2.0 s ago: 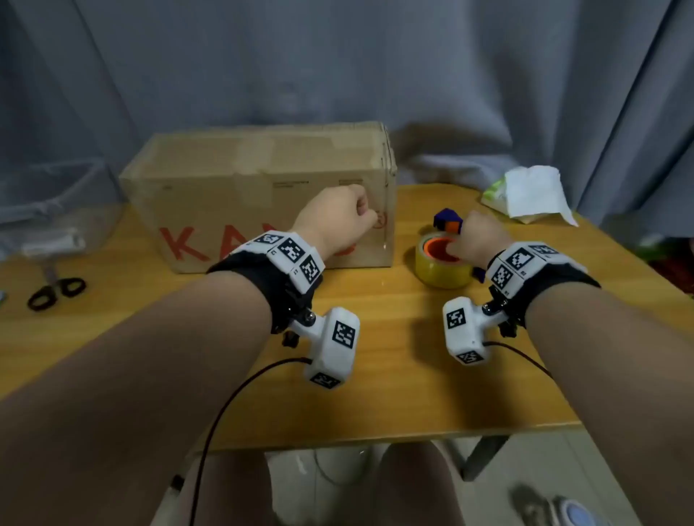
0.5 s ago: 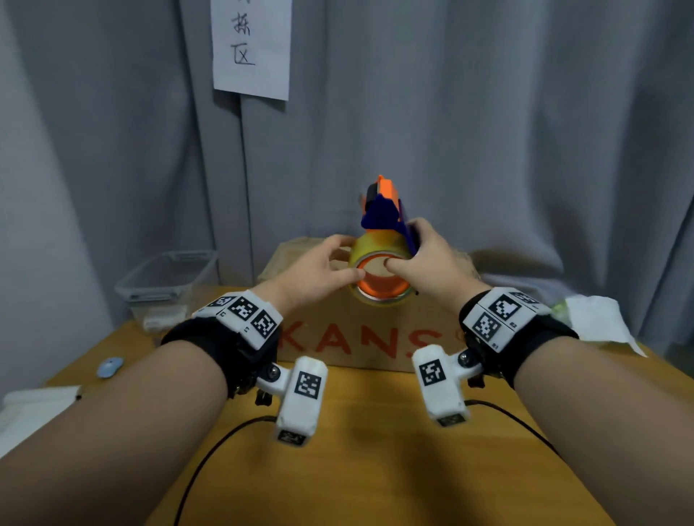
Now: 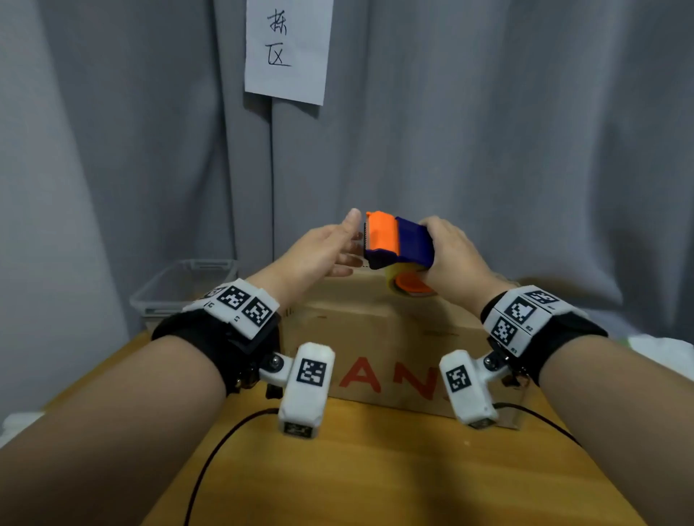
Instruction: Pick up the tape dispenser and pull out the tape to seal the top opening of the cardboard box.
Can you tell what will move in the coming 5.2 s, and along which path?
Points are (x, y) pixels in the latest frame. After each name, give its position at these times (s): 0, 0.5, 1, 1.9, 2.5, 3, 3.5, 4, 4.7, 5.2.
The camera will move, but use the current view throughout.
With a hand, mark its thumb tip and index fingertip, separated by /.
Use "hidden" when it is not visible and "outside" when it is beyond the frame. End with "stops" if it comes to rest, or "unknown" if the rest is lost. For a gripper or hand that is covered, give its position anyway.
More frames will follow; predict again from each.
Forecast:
orange and blue tape dispenser: (401, 248) (409, 246) (424, 244) (382, 245) (393, 264) (443, 288) (419, 287) (396, 298) stops
left hand: (354, 210)/(366, 235) (366, 233)/(369, 236) (382, 226)/(383, 231) (316, 235)/(303, 238) (328, 282)/(313, 265) (351, 302)/(333, 291) (312, 282)/(302, 290) (320, 295)/(286, 306) (327, 310)/(288, 313) (331, 314)/(281, 294)
right hand: (414, 269)/(414, 240) (420, 265)/(419, 228) (434, 266)/(434, 231) (394, 234)/(366, 208) (407, 249)/(373, 234) (459, 277)/(417, 249) (427, 265)/(381, 244) (393, 273)/(356, 261) (390, 277)/(349, 266) (393, 276)/(351, 267)

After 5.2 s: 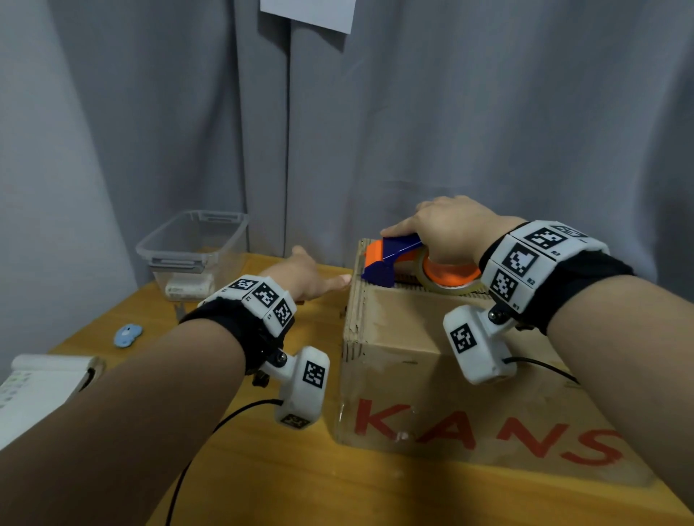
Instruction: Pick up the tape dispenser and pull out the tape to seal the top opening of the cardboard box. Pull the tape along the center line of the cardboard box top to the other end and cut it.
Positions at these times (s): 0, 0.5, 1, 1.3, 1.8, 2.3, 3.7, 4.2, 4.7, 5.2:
orange and blue tape dispenser: (420, 264) (421, 264) (420, 265) (425, 262) (454, 252) (488, 270) (485, 272) (551, 290) (540, 288) (551, 274)
brown KANS cardboard box: (481, 363) (481, 363) (481, 363) (481, 363) (481, 363) (491, 364) (484, 380) (498, 378) (492, 381) (485, 375)
left hand: (349, 274)/(295, 250) (358, 225)/(377, 254) (352, 228)/(371, 257) (390, 265)/(364, 266) (388, 292)/(365, 257) (407, 294)/(386, 265) (423, 298)/(392, 265) (456, 311)/(415, 273) (430, 300)/(387, 268) (484, 313)/(445, 280)
right hand: (422, 236)/(375, 224) (418, 238)/(375, 224) (413, 243)/(375, 222) (425, 242)/(379, 221) (464, 231)/(406, 220) (492, 252)/(440, 239) (500, 245)/(436, 235) (564, 267)/(497, 252) (560, 269)/(496, 249) (599, 284)/(600, 237)

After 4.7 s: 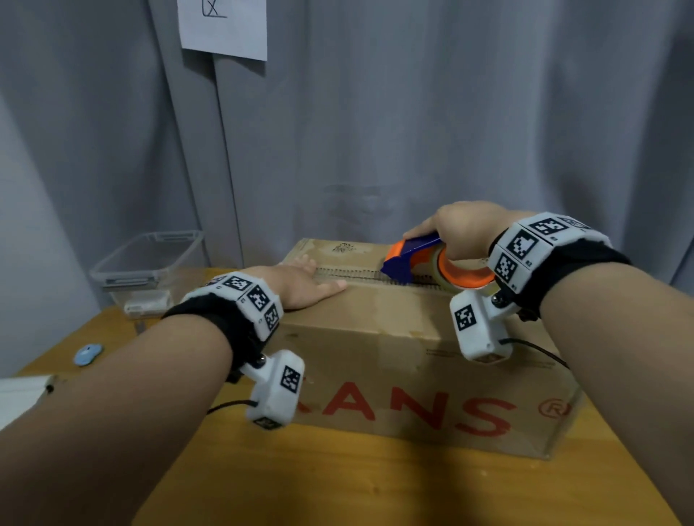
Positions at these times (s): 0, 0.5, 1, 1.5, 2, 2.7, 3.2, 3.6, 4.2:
orange and blue tape dispenser: (437, 260) (447, 248) (420, 247) (373, 250) (373, 252) (402, 252) (401, 251) (407, 252) (449, 255)
brown KANS cardboard box: (413, 347) (408, 343) (382, 338) (351, 335) stops
left hand: (343, 282)/(313, 260) (387, 287)/(362, 265) (364, 279)/(339, 260) (325, 276)/(308, 256) (325, 278)/(318, 256) (341, 282)/(330, 260) (331, 278)/(305, 255) (361, 284)/(340, 257) (318, 272)/(305, 259)
right hand: (448, 242)/(399, 232) (480, 250)/(480, 212) (443, 251)/(450, 269) (407, 230)/(382, 211) (379, 238)/(363, 223) (407, 234)/(366, 225) (407, 234)/(369, 220) (409, 232)/(368, 223) (456, 232)/(412, 228)

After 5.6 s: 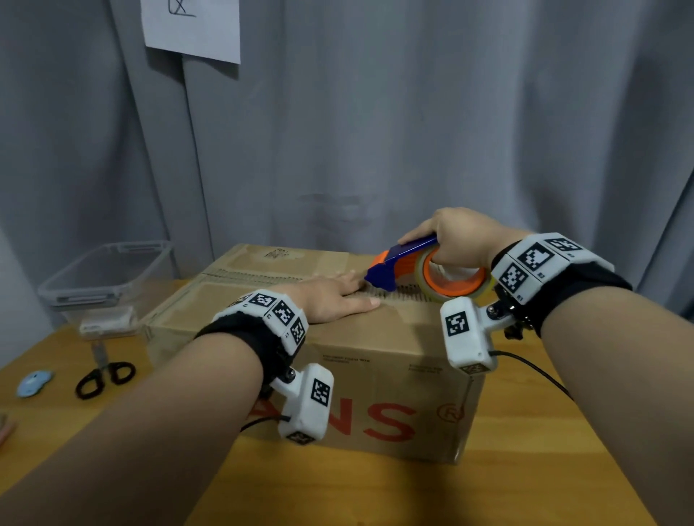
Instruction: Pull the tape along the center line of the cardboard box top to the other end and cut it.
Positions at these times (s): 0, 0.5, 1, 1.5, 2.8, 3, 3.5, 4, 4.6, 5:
orange and blue tape dispenser: (429, 268) (448, 269) (452, 271) (434, 276) (488, 296) (494, 303) (488, 306) (480, 320) (473, 312) (499, 349)
brown KANS cardboard box: (320, 347) (317, 345) (318, 345) (317, 347) (317, 343) (318, 342) (319, 342) (327, 340) (332, 344) (334, 344)
left hand: (379, 301)/(367, 278) (381, 300)/(360, 273) (386, 300)/(372, 278) (402, 302)/(382, 275) (482, 325)/(424, 291) (490, 336)/(422, 288) (500, 335)/(426, 288) (451, 353)/(426, 307) (428, 349)/(409, 296) (427, 357)/(415, 293)
right hand: (434, 248)/(394, 241) (449, 255)/(410, 243) (457, 254)/(416, 241) (447, 277)/(422, 254) (489, 276)/(446, 246) (490, 302)/(458, 254) (491, 320)/(472, 264) (479, 325)/(444, 264) (467, 306)/(424, 277) (501, 357)/(449, 295)

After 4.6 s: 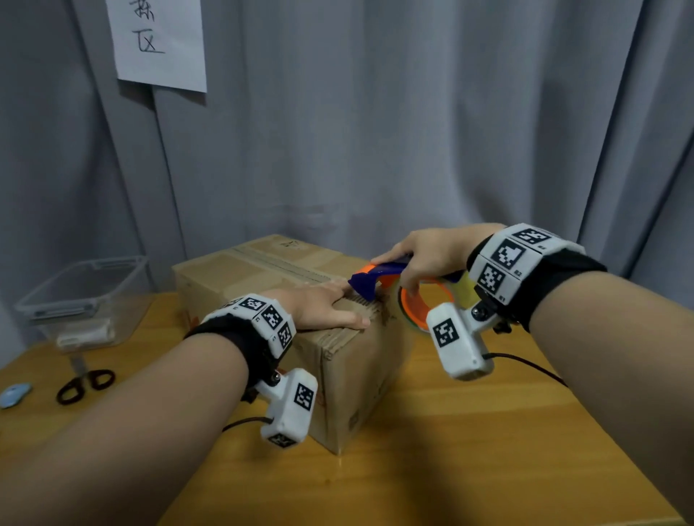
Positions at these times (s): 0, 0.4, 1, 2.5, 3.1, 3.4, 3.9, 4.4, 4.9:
orange and blue tape dispenser: (410, 292) (433, 321) (420, 335) (379, 403) (370, 399) (391, 429) (368, 410) (374, 408) (379, 408)
brown KANS cardboard box: (295, 328) (298, 329) (299, 321) (280, 336) stops
left hand: (374, 323)/(362, 285) (375, 333)/(368, 283) (338, 281)/(329, 270) (315, 308)/(324, 290) (338, 311)/(321, 299) (339, 313)/(322, 301) (344, 320)/(327, 295) (347, 328)/(328, 299) (326, 368)/(342, 326)
right hand: (403, 286)/(370, 266) (432, 325)/(393, 280) (428, 356)/(400, 280) (363, 393)/(356, 322) (353, 388)/(351, 321) (371, 416)/(363, 348) (346, 409)/(353, 338) (354, 407)/(355, 336) (356, 399)/(359, 338)

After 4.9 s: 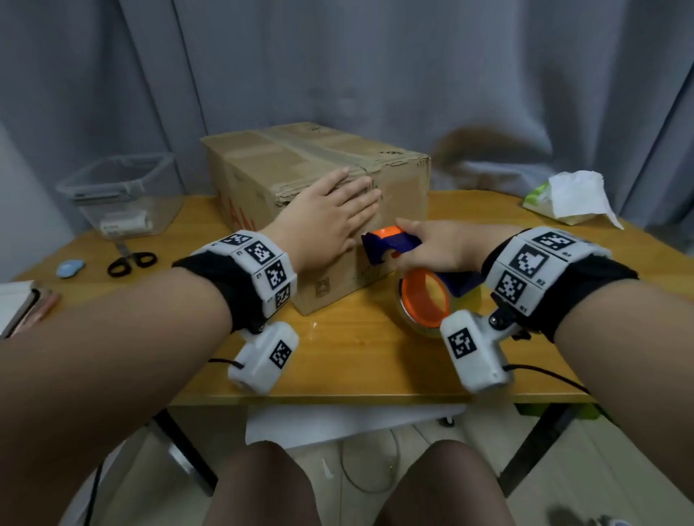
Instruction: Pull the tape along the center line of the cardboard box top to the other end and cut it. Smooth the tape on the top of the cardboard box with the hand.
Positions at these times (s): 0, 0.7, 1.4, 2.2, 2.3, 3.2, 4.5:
orange and blue tape dispenser: (418, 275) (414, 272) (418, 270) (443, 235) (447, 235) (478, 245) (478, 245)
left hand: (362, 238)/(379, 197) (362, 243)/(379, 192) (359, 243)/(378, 192) (360, 239)/(377, 190) (360, 241)/(377, 191) (362, 203)/(360, 179) (379, 231)/(352, 165)
right hand: (393, 267)/(397, 215) (390, 263)/(399, 256) (397, 267)/(394, 235) (420, 225)/(416, 202) (424, 221)/(429, 203) (405, 218)/(414, 205) (409, 193)/(407, 172)

